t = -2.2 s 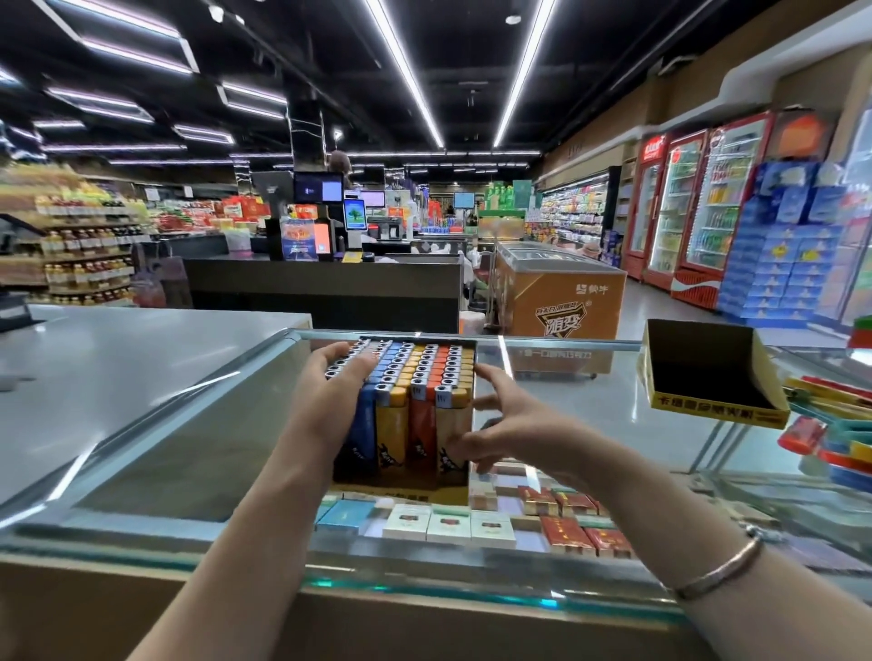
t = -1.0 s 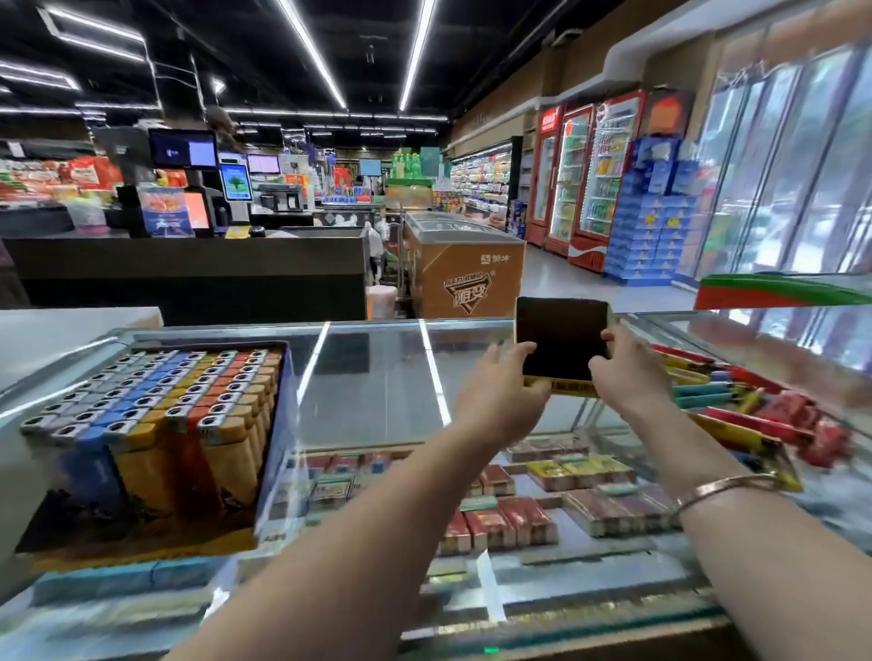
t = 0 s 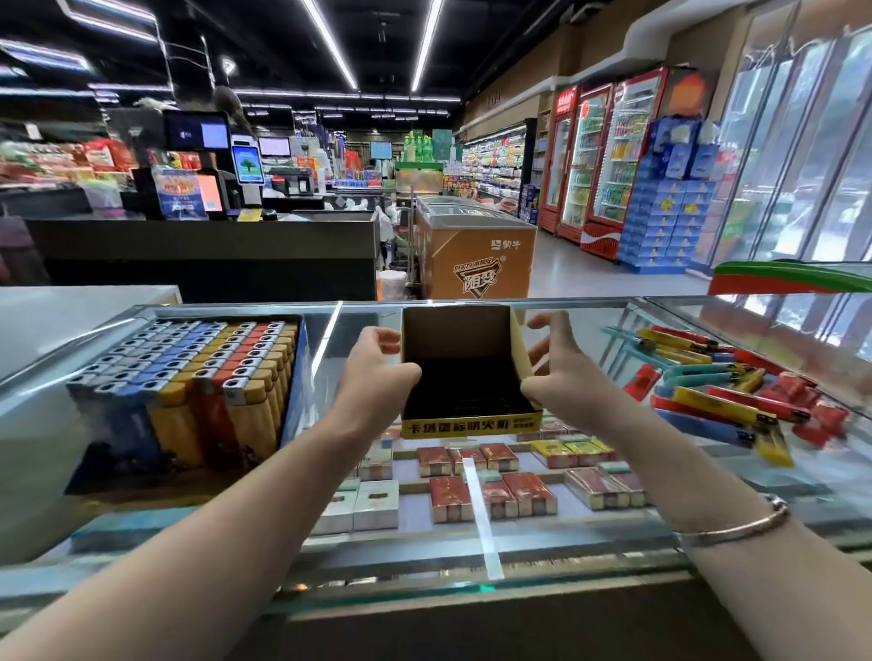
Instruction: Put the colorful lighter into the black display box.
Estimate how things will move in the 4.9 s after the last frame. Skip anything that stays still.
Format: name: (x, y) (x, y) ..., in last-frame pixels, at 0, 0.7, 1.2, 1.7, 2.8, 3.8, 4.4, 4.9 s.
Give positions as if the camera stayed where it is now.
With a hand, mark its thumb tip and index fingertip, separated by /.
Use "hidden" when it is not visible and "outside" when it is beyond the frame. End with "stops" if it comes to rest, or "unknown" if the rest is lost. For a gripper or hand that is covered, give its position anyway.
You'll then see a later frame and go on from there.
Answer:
black and yellow display box: (465, 371) (470, 377) (473, 378) (471, 380) (465, 401) (469, 398) (464, 403) (459, 406)
blue lighter: hidden (689, 422) (681, 420) (618, 398) (499, 290) (395, 312) (415, 342) (408, 349)
red lighter: hidden hidden hidden (630, 382) (516, 294) (537, 294) (502, 320) (498, 323)
blue lighter: hidden hidden hidden hidden (537, 254) (568, 263) (520, 281) (518, 284)
amber yellow lighter: hidden hidden hidden (640, 402) (549, 272) (574, 278) (533, 299) (529, 300)
left hand: (415, 373)/(406, 336) (423, 376)/(420, 337) (424, 377)/(422, 337) (424, 376)/(421, 339) (397, 362)/(387, 327) (377, 280)/(385, 259) (417, 319)/(426, 301) (411, 319)/(421, 305)
right hand: (516, 380)/(518, 326) (705, 437)/(677, 412) (713, 447)/(679, 405) (660, 434)/(639, 407) (497, 283)/(500, 261) (526, 269)/(542, 264) (484, 308)/(493, 301) (482, 312)/(493, 302)

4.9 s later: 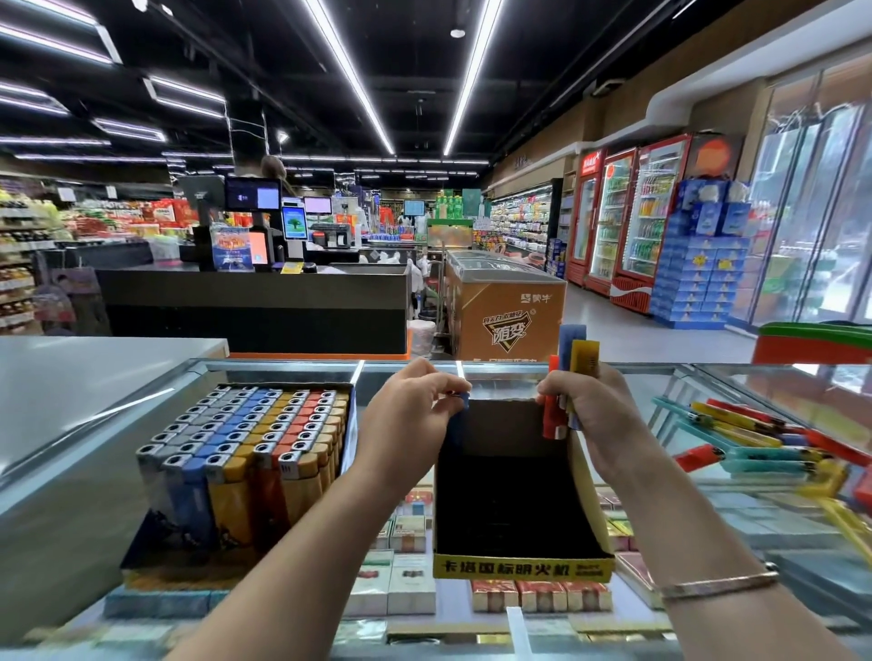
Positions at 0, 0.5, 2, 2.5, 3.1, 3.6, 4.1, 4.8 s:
red lighter: (550, 398) (550, 399) (558, 370) (507, 365) (474, 419) (471, 428) stops
blue lighter: (571, 360) (570, 359) (596, 346) (563, 343) (584, 363) (575, 364) (574, 365) (498, 403)
amber yellow lighter: (583, 376) (582, 377) (603, 362) (575, 368) (599, 374) (593, 372) (592, 372) (527, 400)
left hand: (462, 392)/(471, 377) (450, 385)/(461, 375) (462, 395)/(465, 374) (492, 378)/(491, 358) (470, 391)/(483, 378) (472, 402)/(484, 391) (457, 404)/(483, 394) (478, 399)/(504, 346)
right hand: (534, 386)/(545, 377) (532, 385)/(544, 376) (545, 355)/(561, 347) (522, 355)/(526, 351) (556, 368)/(561, 363) (546, 368)/(554, 363) (548, 369)/(556, 366) (475, 413)/(483, 410)

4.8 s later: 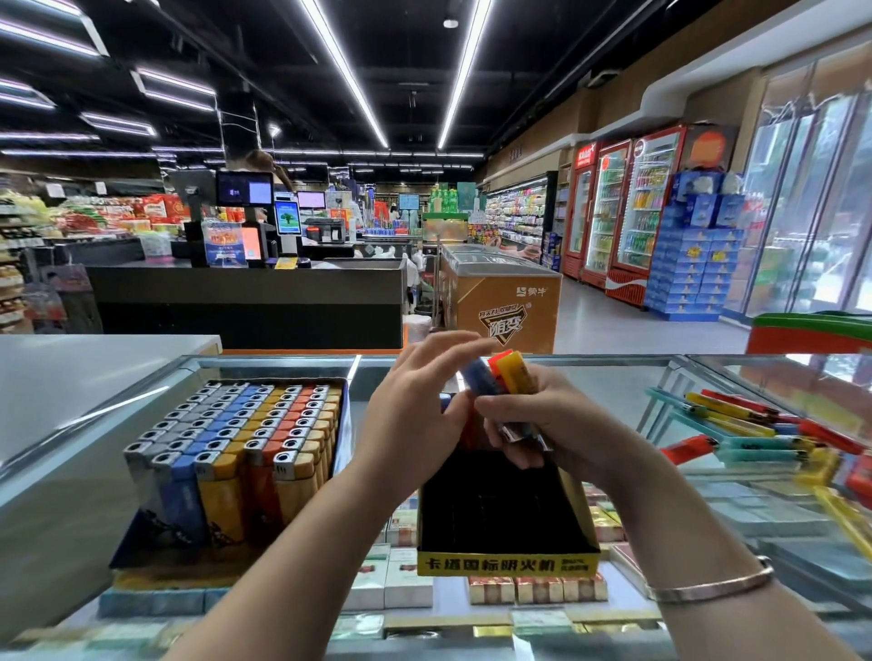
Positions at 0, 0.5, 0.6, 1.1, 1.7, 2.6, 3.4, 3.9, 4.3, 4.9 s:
black and yellow display box: (504, 488) (504, 488) (504, 488) (499, 483) (470, 479) (468, 470) (493, 478) (491, 477) (507, 483) (511, 492)
blue lighter: (492, 397) (457, 351) (440, 350) (439, 393) (468, 483) (448, 468) (442, 422) (442, 420) (445, 430) hidden
red lighter: (504, 379) (567, 348) (570, 344) (551, 365) (531, 368) (520, 374) (537, 373) (539, 372) (544, 358) (526, 388)
amber yellow lighter: (522, 393) (584, 351) (584, 353) (571, 370) (547, 370) (532, 380) (548, 376) (552, 376) (563, 361) (548, 384)
left hand: (472, 392)/(498, 338) (471, 374)/(467, 349) (460, 371)/(446, 335) (444, 371)/(446, 361) (469, 448)/(505, 436) (470, 483)/(476, 455) (449, 388)/(465, 384) (442, 390)/(452, 385) (466, 394)/(455, 399) (524, 435)/(528, 399)
right hand: (469, 407)/(478, 403) (537, 334)/(545, 346) (541, 335)/(544, 353) (526, 352)/(533, 362) (504, 377)/(514, 386) (520, 411)/(511, 400) (541, 412)/(531, 399) (544, 416)/(535, 402) (539, 381)/(534, 383) (510, 342)/(478, 360)

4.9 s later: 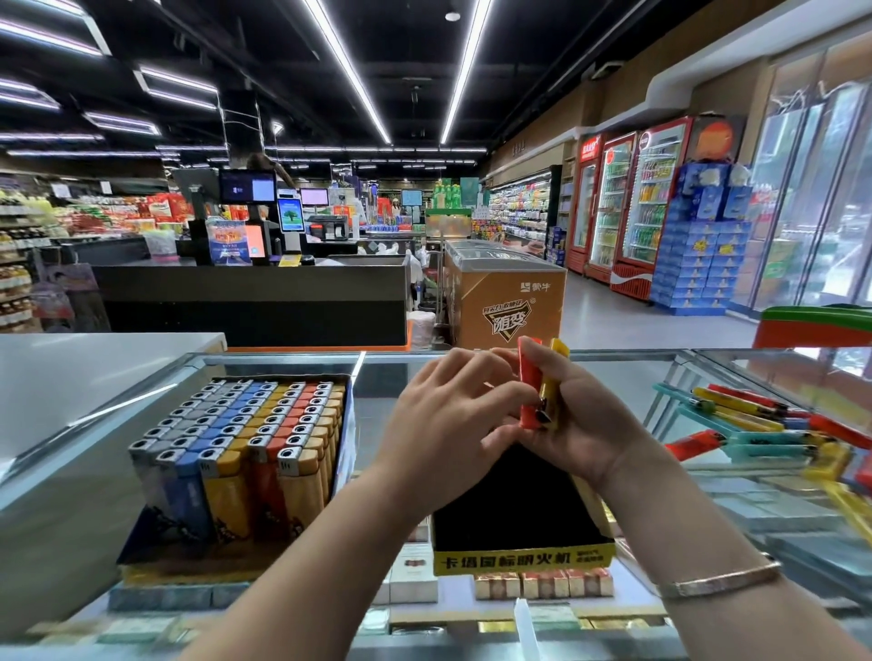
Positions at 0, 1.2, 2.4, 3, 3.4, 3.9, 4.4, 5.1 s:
red lighter: (530, 383) (479, 404) hidden hidden (482, 434) stops
amber yellow lighter: (552, 379) (564, 371) (547, 360) (516, 392) (498, 408) (494, 414) (503, 420) (506, 430)
left hand: (528, 431)/(532, 395) (480, 381)/(493, 354) (544, 417)/(531, 366) (520, 411)/(527, 381) (502, 395)/(501, 376) (497, 393)/(505, 384) (491, 429)/(514, 380) (486, 429)/(522, 382)
right hand: (514, 338)/(482, 355) (526, 385)/(520, 372) (520, 327)/(489, 365) (542, 331)/(513, 378) (528, 342)/(510, 385) (520, 346)/(505, 387) (520, 367)/(514, 396) (692, 443)/(694, 429)

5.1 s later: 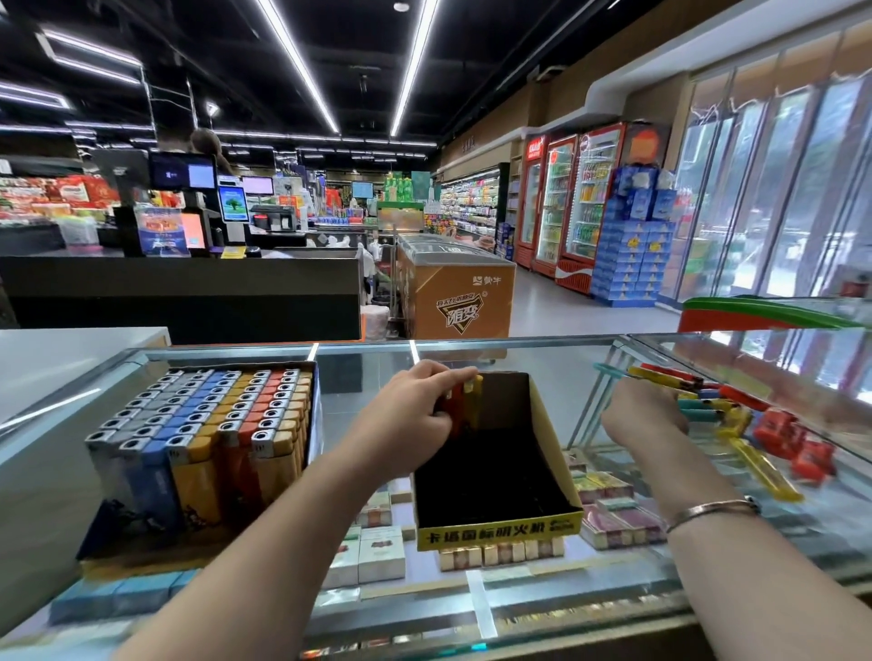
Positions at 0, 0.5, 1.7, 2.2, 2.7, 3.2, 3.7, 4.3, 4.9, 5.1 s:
black and yellow display box: (488, 459) (486, 459) (486, 459) (486, 459) (486, 459) (486, 459) (486, 459) (473, 467) stops
teal lighter: hidden hidden (619, 376) (602, 387) (543, 346) (483, 349) (476, 334) (469, 408) (481, 405) (481, 406)
teal lighter: hidden hidden hidden hidden (557, 320) (509, 327) (532, 318) (513, 363) stops
teal lighter: hidden hidden hidden hidden hidden hidden (515, 358) (533, 401) stops
red lighter: hidden hidden hidden hidden (573, 373) (502, 388) (531, 382) (553, 412) stops
left hand: (449, 408)/(482, 363) (452, 408)/(482, 363) (452, 406)/(486, 363) (443, 405)/(484, 368) (405, 410)/(467, 380) (486, 396)/(484, 328) (467, 344)/(453, 329) (488, 380)/(476, 367) (479, 389)/(488, 378) (458, 389)/(499, 362)
right hand: (628, 413)/(629, 401) (618, 411)/(588, 411) (641, 384)/(640, 384) (624, 403)/(617, 398) (531, 348)/(528, 332) (470, 328)/(476, 326) (491, 321)/(496, 319) (480, 377)/(481, 352) stops

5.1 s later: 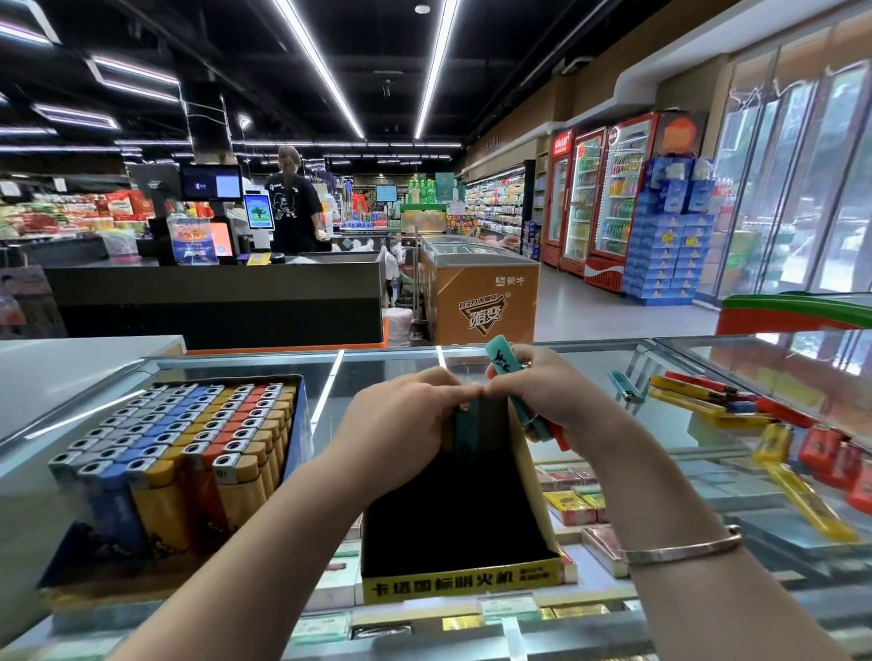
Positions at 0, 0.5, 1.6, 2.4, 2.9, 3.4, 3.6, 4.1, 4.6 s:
teal lighter: (512, 382) (534, 339) (450, 411) (477, 429) (468, 424) (462, 434) (462, 434) hidden hidden
teal lighter: (537, 420) (538, 390) (537, 404) (534, 412) (538, 378) (495, 374) (483, 363) (460, 429) (469, 437)
red lighter: (557, 433) (552, 407) (564, 429) (559, 433) (551, 402) (541, 404) (541, 403) (553, 443) (553, 445)
left hand: (452, 405)/(496, 375) (496, 404)/(494, 359) (494, 407)/(473, 374) (473, 429)/(482, 403) (474, 420)/(484, 376) (491, 399)/(490, 358) (455, 375)/(461, 359) (467, 403)/(478, 373) (476, 410)/(482, 397)
right hand: (476, 389)/(479, 362) (507, 302)/(507, 328) (482, 357)/(491, 374) (476, 367)/(484, 378) (519, 320)/(515, 343) (490, 316)/(497, 347) (494, 313)/(493, 345) (466, 383)/(470, 402) (461, 384)/(468, 408)

